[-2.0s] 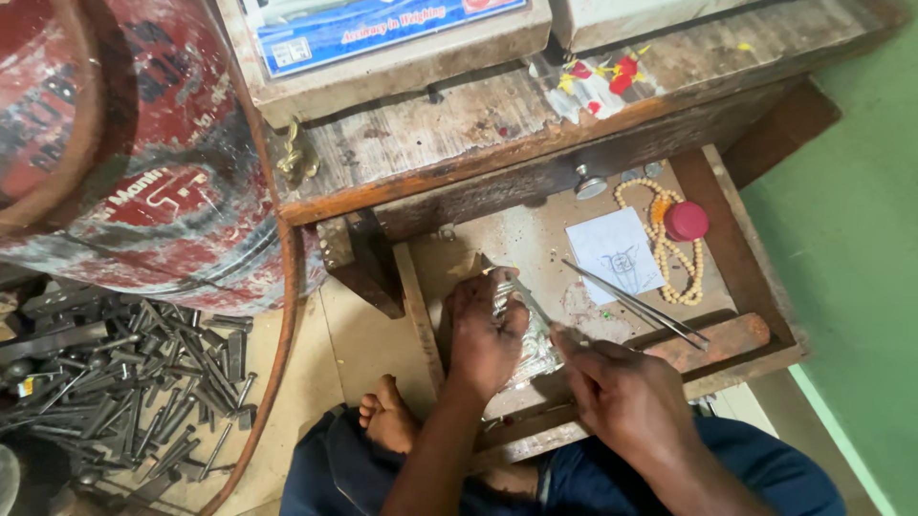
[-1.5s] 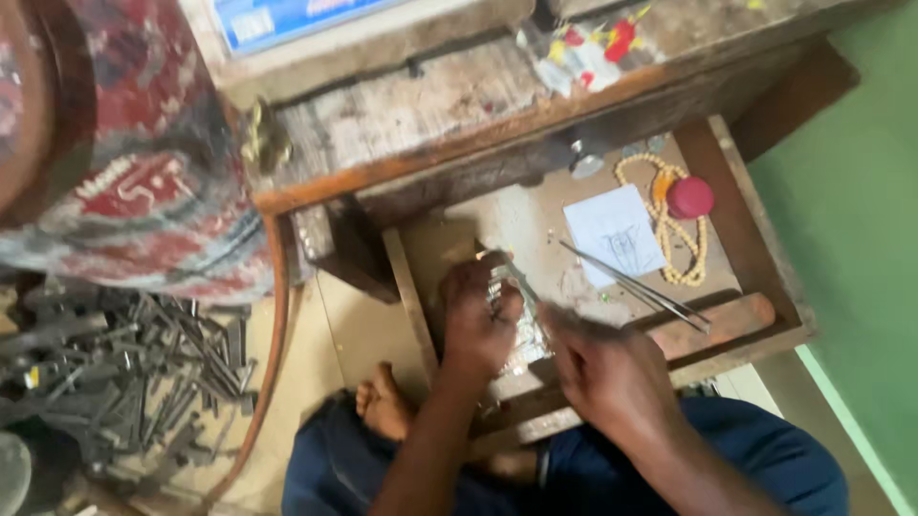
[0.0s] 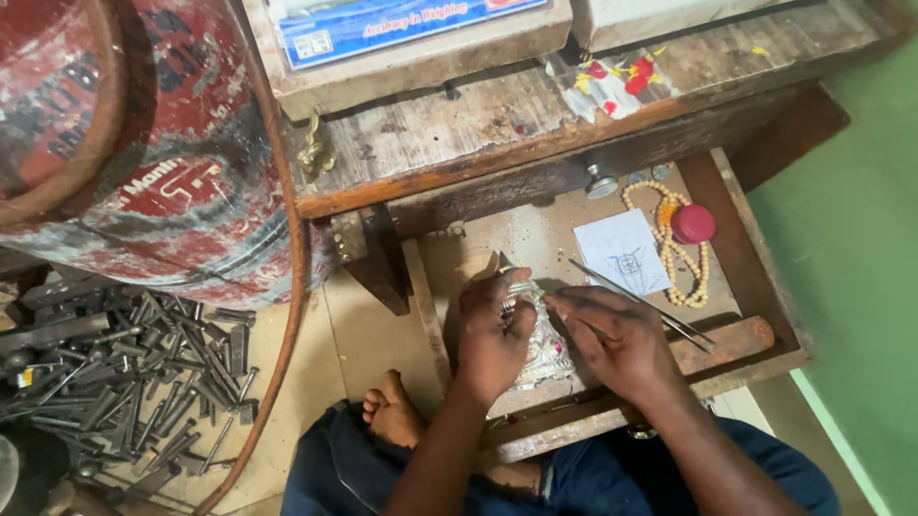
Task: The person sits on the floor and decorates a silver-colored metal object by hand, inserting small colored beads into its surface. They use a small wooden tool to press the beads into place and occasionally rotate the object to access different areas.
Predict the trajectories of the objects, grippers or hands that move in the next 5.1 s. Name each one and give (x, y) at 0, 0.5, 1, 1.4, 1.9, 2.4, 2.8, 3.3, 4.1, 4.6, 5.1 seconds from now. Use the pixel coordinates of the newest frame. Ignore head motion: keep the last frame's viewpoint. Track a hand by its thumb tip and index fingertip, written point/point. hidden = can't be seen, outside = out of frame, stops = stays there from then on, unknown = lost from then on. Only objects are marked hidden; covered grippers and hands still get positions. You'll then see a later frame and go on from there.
ornate silver crown: (531, 333) (535, 332) (541, 337) (550, 345) (551, 352) (550, 354) (538, 342) (525, 341) stops
small green bead: (542, 295) (539, 297) (553, 310) (565, 331) (567, 340) (567, 338) (543, 309) (538, 304) (531, 297) (534, 307) (527, 301)
left hand: (524, 304)/(521, 273) (530, 309)/(526, 274) (542, 318)/(544, 279) (552, 334)/(560, 291) (553, 336)/(559, 299) (550, 341)/(561, 303) (526, 312)/(538, 286) (515, 307)/(539, 290) (523, 388)/(542, 290) (533, 395)/(535, 288) (528, 386)/(526, 282)
right hand: (569, 317)/(552, 296) (566, 321)/(547, 297) (584, 332)/(573, 318) (605, 369)/(578, 336) (600, 377)/(582, 343) (598, 365)/(582, 331) (670, 320)/(673, 310) (671, 348)/(674, 330) outside outside outside

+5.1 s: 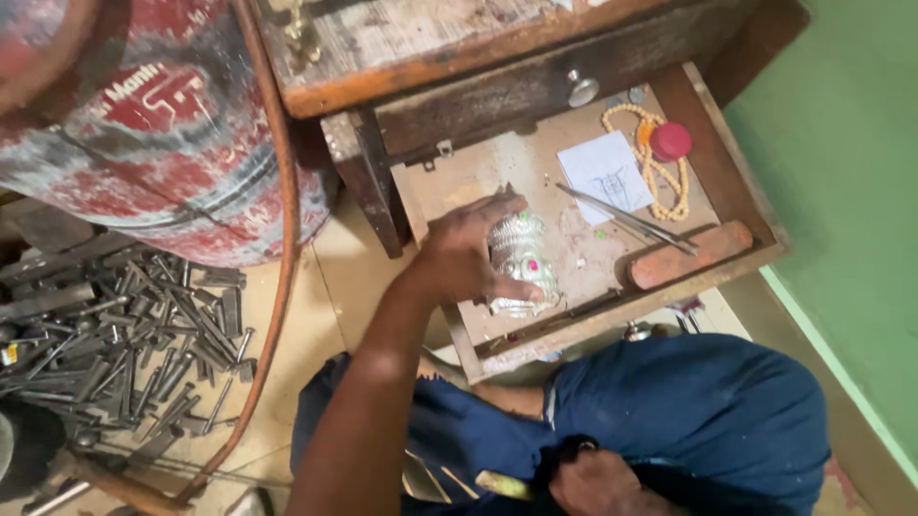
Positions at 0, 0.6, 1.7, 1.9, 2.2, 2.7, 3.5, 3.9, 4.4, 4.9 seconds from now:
left hand: (529, 298)/(519, 202) (536, 301)/(521, 208) (545, 300)/(529, 204) stops
right hand: (570, 489)/(577, 479) (571, 488)/(573, 480) (562, 226)/(547, 204) (563, 223)/(547, 202) (552, 221)/(539, 208) (561, 218)/(546, 203) (568, 206)/(560, 190) (555, 220)/(543, 207) (546, 228)/(534, 214) (565, 213)/(551, 195)

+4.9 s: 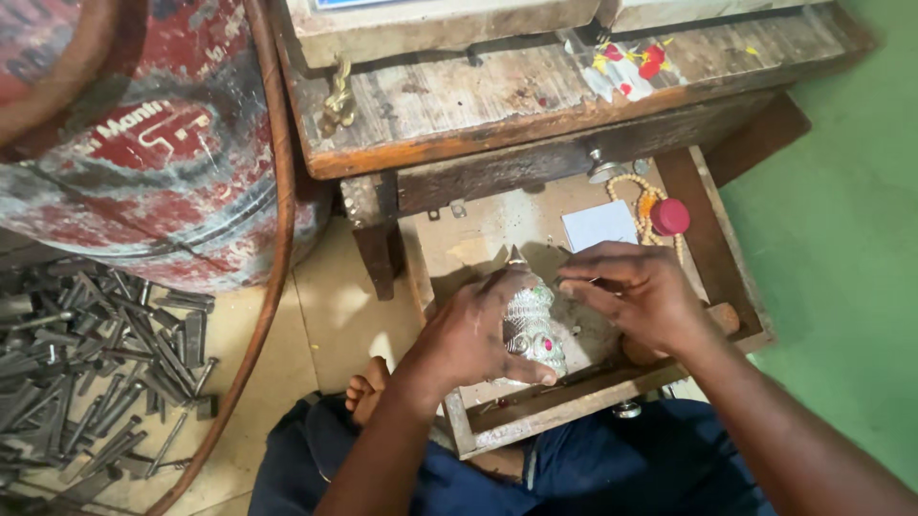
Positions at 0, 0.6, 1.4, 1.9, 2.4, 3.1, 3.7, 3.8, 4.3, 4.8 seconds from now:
ornate silver crown: (529, 324) (530, 321) (530, 321) (530, 321) (531, 320) (533, 321) (535, 323) (535, 325) (542, 338) (542, 334)
long metal tweezers: hidden hidden (586, 257) (586, 257) (624, 265) (647, 264) (680, 294) (637, 324) (608, 312) (627, 278)
left hand: (547, 380)/(528, 273) (545, 378)/(519, 267) (542, 380)/(526, 275) (543, 379)/(525, 278) (546, 375)/(531, 271) (551, 383)/(548, 291) (550, 386)/(524, 240) (553, 385)/(528, 238) (547, 366)/(521, 249) (549, 366)/(530, 264)
right hand: (572, 290)/(560, 270) (558, 306)/(540, 293) (613, 284)/(607, 274) (647, 476)/(639, 443) (641, 289)/(644, 282) (637, 296)/(641, 287) (656, 306)/(654, 276) (637, 320)/(627, 288) (612, 338)/(594, 299) (637, 303)/(622, 287)

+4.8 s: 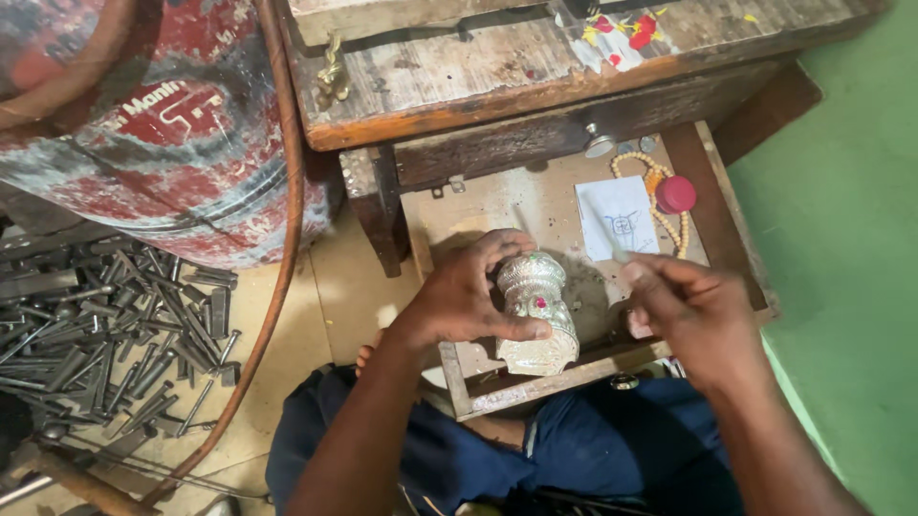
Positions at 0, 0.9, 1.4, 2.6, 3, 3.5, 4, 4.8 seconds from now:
ornate silver crown: (535, 308) (572, 278) (545, 242) (514, 263) (460, 314) (443, 338) (559, 288) (490, 295)
long metal tweezers: (617, 252) (628, 268) (564, 321) (687, 327) (703, 258) (680, 250) (687, 249) (687, 249)
left hand: (539, 337)/(527, 242) (543, 280)/(548, 224) (512, 208)/(526, 185) (478, 229)/(502, 198) (427, 280)/(440, 250) (389, 296)/(405, 278) (521, 316)/(533, 270) (524, 340)/(481, 256)
right hand: (629, 278)/(616, 263) (588, 299)/(595, 295) (564, 355)/(580, 297) (675, 347)/(685, 325) (704, 283)/(707, 259) (686, 280)/(693, 255) (596, 277)/(561, 252) (489, 334)/(503, 249)

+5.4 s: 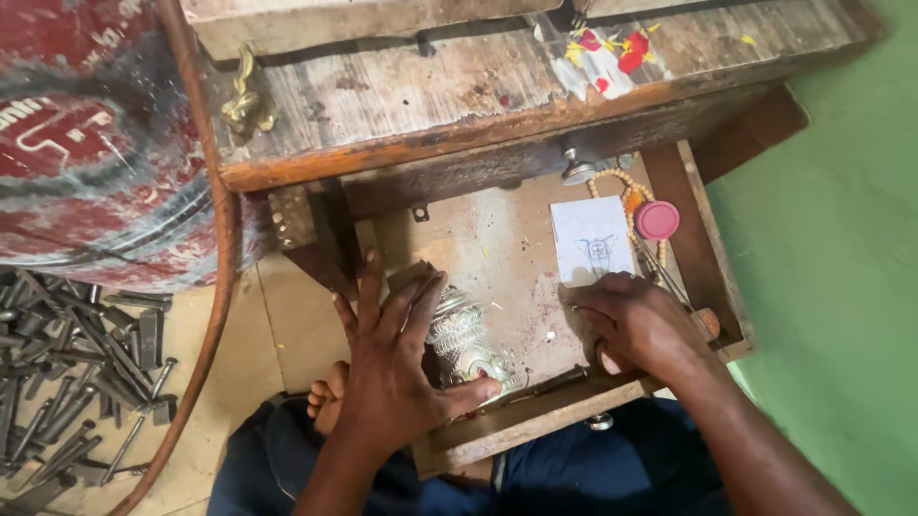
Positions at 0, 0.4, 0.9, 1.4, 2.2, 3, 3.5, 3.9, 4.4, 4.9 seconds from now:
small green bead: hidden hidden hidden hidden (507, 299) (488, 296) (480, 302) (477, 302) (481, 303) (482, 307)
left hand: (492, 388)/(438, 280) (499, 387)/(436, 278) (493, 388)/(432, 281) (497, 388)/(434, 280) (509, 378)/(461, 297) (510, 377)/(462, 292) (508, 377)/(457, 299) (510, 376)/(455, 292) (507, 375)/(462, 299) (507, 373)/(466, 300)
right hand: (593, 318)/(575, 299) (582, 317)/(578, 303) (596, 302)/(589, 290) (583, 314)/(581, 301) (525, 306)/(513, 295) (497, 304)/(488, 288) (490, 313)/(478, 299) (488, 315)/(474, 296) (495, 320)/(487, 298) (496, 318)/(484, 300)

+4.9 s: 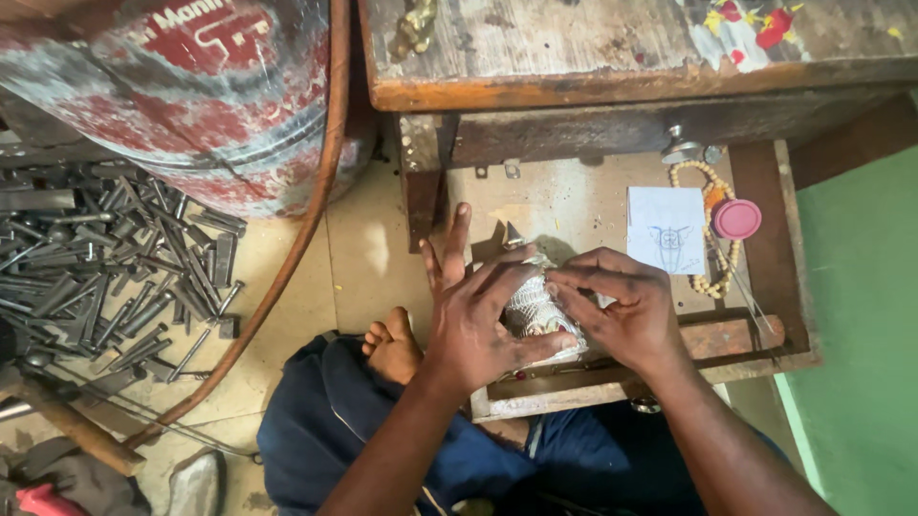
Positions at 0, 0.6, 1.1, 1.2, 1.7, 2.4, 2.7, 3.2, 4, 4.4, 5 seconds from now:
ornate silver crown: (536, 304) (533, 303) (532, 304) (532, 303) (533, 303) (531, 292) (535, 290) (534, 285) (536, 284) (593, 248) (606, 250)
small green bead: (546, 277) (546, 280) (542, 273) (543, 273) (538, 271) (530, 268) (532, 262) (534, 254) hidden hidden hidden
left hand: (568, 341)/(537, 264) (567, 342)/(538, 253) (565, 341)/(537, 254) (565, 340)/(539, 255) (567, 343)/(534, 260) (560, 353)/(529, 255) (562, 343)/(533, 250) (556, 340)/(531, 246) (576, 330)/(530, 216) (535, 274)/(490, 197) (535, 276)/(501, 216)
right hand: (562, 288)/(554, 268) (558, 295)/(552, 276) (560, 296)/(553, 275) (559, 299)/(552, 278) (672, 313)/(669, 292) (568, 384)/(573, 368) (554, 374)/(570, 366) (564, 359)/(578, 352) (570, 319)/(568, 260) (621, 289)/(611, 293) (636, 291)/(626, 296)

